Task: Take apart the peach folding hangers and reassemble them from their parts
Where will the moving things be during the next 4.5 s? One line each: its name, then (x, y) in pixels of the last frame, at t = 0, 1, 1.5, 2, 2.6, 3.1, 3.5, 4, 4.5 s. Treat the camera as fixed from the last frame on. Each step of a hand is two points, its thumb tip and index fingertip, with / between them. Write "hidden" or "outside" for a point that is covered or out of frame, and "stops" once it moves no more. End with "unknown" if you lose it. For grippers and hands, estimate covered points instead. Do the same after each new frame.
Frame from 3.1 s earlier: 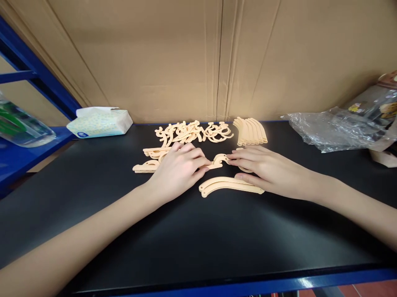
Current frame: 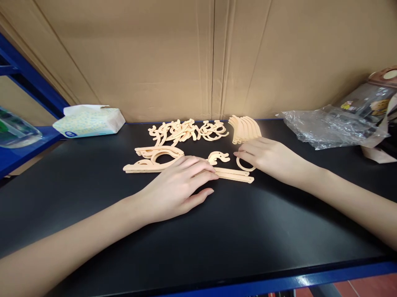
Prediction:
peach hanger hook: (239, 163) (239, 153) (237, 146) (237, 147) (236, 147) (234, 147) (233, 147) (234, 142) (230, 146)
long curved peach hanger arm: (228, 177) (228, 177) (225, 180) (230, 199) (179, 181) (202, 175) (210, 176) (216, 171) (220, 174)
long curved peach hanger arm: (226, 171) (226, 171) (226, 171) (226, 171) (226, 171) (225, 172) (232, 181) stops
left hand: (212, 190)/(218, 181) (209, 183)/(204, 183) (210, 185)/(205, 179) (215, 173)/(212, 172) (200, 150)/(204, 165) (212, 178)/(207, 176) (218, 181)/(212, 179) (215, 175)/(218, 173) (219, 177)/(221, 170)
right hand: (250, 155)/(237, 157) (237, 154)/(238, 156) (235, 158)/(236, 155) (235, 159)/(232, 148) (235, 158)/(227, 143) (233, 159)/(227, 144) (231, 161)/(227, 148) (232, 156)/(233, 150) (228, 161)/(227, 151)

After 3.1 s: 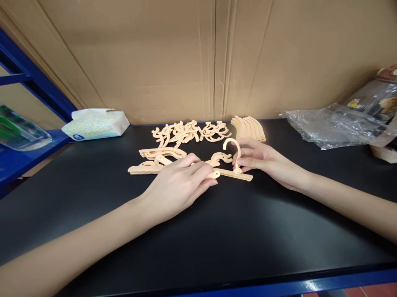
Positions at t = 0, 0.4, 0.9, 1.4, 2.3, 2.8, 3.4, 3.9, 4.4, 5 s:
peach hanger hook: (237, 148) (236, 148) (238, 143) (233, 148) (236, 149) (238, 148) (228, 143) (208, 135) (208, 150) (212, 152)
long curved peach hanger arm: (205, 177) (213, 177) (219, 172) (223, 176) (224, 176) (222, 173) (195, 181) (190, 182) (189, 192) (188, 196)
long curved peach hanger arm: (228, 173) (235, 182) (235, 181) (235, 181) (235, 181) (235, 181) (233, 180) (228, 175) (234, 186) (234, 178)
left hand: (215, 180)/(210, 177) (221, 182)/(215, 181) (218, 176)/(221, 174) (222, 179)/(224, 171) (220, 180)/(225, 169) (219, 178)/(223, 168) (210, 178)/(212, 170) (212, 162)/(212, 172) (213, 169)/(215, 175) (214, 169)/(213, 176)
right hand: (236, 160)/(230, 145) (234, 162)/(230, 149) (235, 157)/(235, 151) (231, 162)/(229, 152) (231, 164)/(237, 156) (231, 163)/(238, 156) (230, 179)/(231, 169) (238, 172)/(233, 178) (231, 188)/(252, 189) (231, 183)/(239, 182)

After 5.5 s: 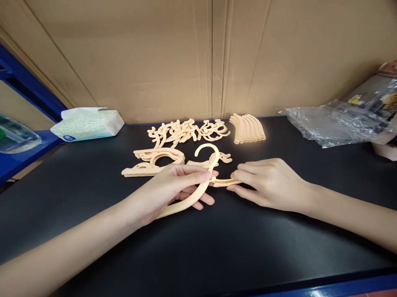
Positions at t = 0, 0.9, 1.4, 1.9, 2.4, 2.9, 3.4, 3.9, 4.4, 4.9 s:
peach hanger hook: (213, 151) (215, 150) (214, 158) (216, 156) (221, 160) (222, 159) (223, 160) (223, 160) (227, 166) (227, 166)
long curved peach hanger arm: (235, 181) (236, 184) (233, 187) (234, 192) (237, 194) (238, 195) (238, 195) (238, 193) (241, 192) (238, 178)
left hand: (215, 175)/(218, 177) (215, 175)/(219, 178) (217, 177)/(217, 184) (217, 181)/(217, 188) (221, 183)/(222, 192) (220, 184)/(222, 194) (220, 186)/(221, 194) (220, 187)/(220, 196) (219, 193)/(218, 201) (218, 192)/(218, 199)
right hand: (232, 185)/(241, 186) (230, 189)/(242, 188) (228, 191)/(236, 186) (229, 196)/(240, 193) (229, 198)/(245, 195) (230, 200)/(244, 198) (230, 201)/(245, 199) (230, 198)/(246, 197) (230, 203)/(241, 194) (231, 193)/(235, 184)

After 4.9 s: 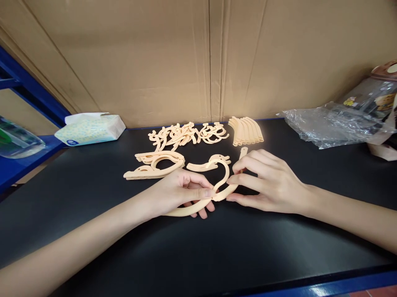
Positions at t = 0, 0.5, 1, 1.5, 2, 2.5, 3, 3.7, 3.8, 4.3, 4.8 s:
peach hanger hook: (226, 168) (221, 167) (221, 161) (229, 170) (231, 179) (231, 182) (230, 178) (233, 167) (234, 168) (241, 159) (241, 154)
long curved peach hanger arm: (189, 210) (196, 211) (221, 202) (228, 204) (233, 200) (231, 198) (223, 199) (227, 192) (227, 193) (233, 177) (233, 176)
long curved peach hanger arm: (236, 180) (229, 172) (230, 162) (232, 165) (234, 171) (232, 173) (234, 170) (240, 158) (241, 158) (247, 153) (248, 144)
left hand: (217, 194)/(218, 200) (221, 197)/(223, 202) (219, 210)/(229, 197) (220, 210)/(226, 198) (215, 199)/(223, 194) (212, 200)/(222, 196) (213, 200)/(217, 200) (216, 198)/(220, 193) (216, 198)/(219, 193) (203, 173)/(203, 166) (201, 172)/(199, 172)
right hand: (230, 194)/(234, 186) (232, 195)/(224, 188) (233, 177)/(238, 181) (246, 178)/(235, 167) (243, 175)/(232, 172) (244, 173)/(228, 169) (232, 208)/(231, 200) (237, 194)/(239, 198) (237, 194)/(238, 198) (240, 180)/(238, 180) (240, 178)/(237, 180)

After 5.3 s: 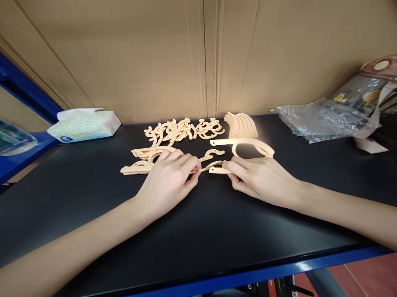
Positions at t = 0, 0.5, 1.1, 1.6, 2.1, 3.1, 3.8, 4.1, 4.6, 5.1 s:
peach hanger hook: (236, 149) (230, 154) (228, 158) (236, 154) (233, 157) (233, 154) (233, 154) (232, 156) (231, 159) (230, 161)
long curved peach hanger arm: (227, 171) (228, 178) (227, 182) (231, 177) (230, 180) (231, 180) (228, 183) (228, 185) stops
long curved peach hanger arm: (243, 141) (236, 147) (235, 151) (242, 146) (241, 148) (237, 144) (236, 145) (235, 146) (235, 150) (234, 152)
small notched peach hanger extension: (208, 167) (211, 172) (212, 174) (213, 165) (205, 163) (207, 178) (202, 186) (202, 187) (203, 190) (205, 190)
left hand: (197, 169)/(196, 173) (195, 177)/(209, 173) (195, 176)/(208, 176) (184, 178)/(216, 164) (190, 173)/(202, 168) (206, 181)/(197, 192) (215, 196)/(194, 196) (213, 193)/(195, 196) (210, 191)/(195, 195) (207, 189)/(196, 192)
right hand: (233, 172)/(229, 173) (227, 182)/(228, 179) (226, 186)/(225, 182) (228, 181)/(235, 178) (227, 183)/(232, 180) (227, 187)/(233, 184) (225, 189)/(231, 185) (225, 189)/(231, 186) (225, 190)/(233, 189) (225, 190)/(232, 189)

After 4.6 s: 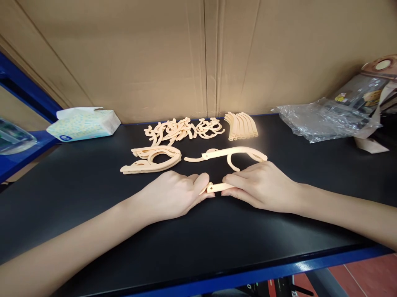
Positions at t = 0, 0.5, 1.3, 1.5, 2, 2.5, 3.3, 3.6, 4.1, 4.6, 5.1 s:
peach hanger hook: (231, 159) (230, 161) (229, 162) (229, 162) (229, 161) (228, 161) (220, 157) stops
long curved peach hanger arm: (228, 186) (228, 186) (228, 187) (227, 188) (227, 187) (226, 189) (230, 184) (232, 194) (228, 192) (228, 190) (222, 190)
long curved peach hanger arm: (235, 150) (234, 152) (234, 153) (234, 153) (233, 152) (233, 152) (222, 150) (223, 150) (226, 148) stops
small notched peach hanger extension: (203, 190) (205, 190) (203, 193) (202, 192) (202, 193) (202, 195) (201, 205) (201, 210) (222, 183) (222, 181) (219, 186)
left hand: (210, 191)/(195, 195) (208, 188)/(196, 192) (209, 191)/(196, 193) (209, 192)/(194, 194) (208, 191)/(194, 196) (210, 194)/(198, 196) (211, 194)/(198, 198) (203, 214)/(201, 213) (202, 188)/(217, 193) (208, 196)/(212, 197) (207, 196)/(210, 194)
right hand: (225, 190)/(233, 189) (226, 190)/(232, 189) (225, 192)/(234, 190) (224, 191)/(234, 190) (224, 190)/(234, 190) (225, 192)/(236, 192) (232, 160)/(230, 160) stops

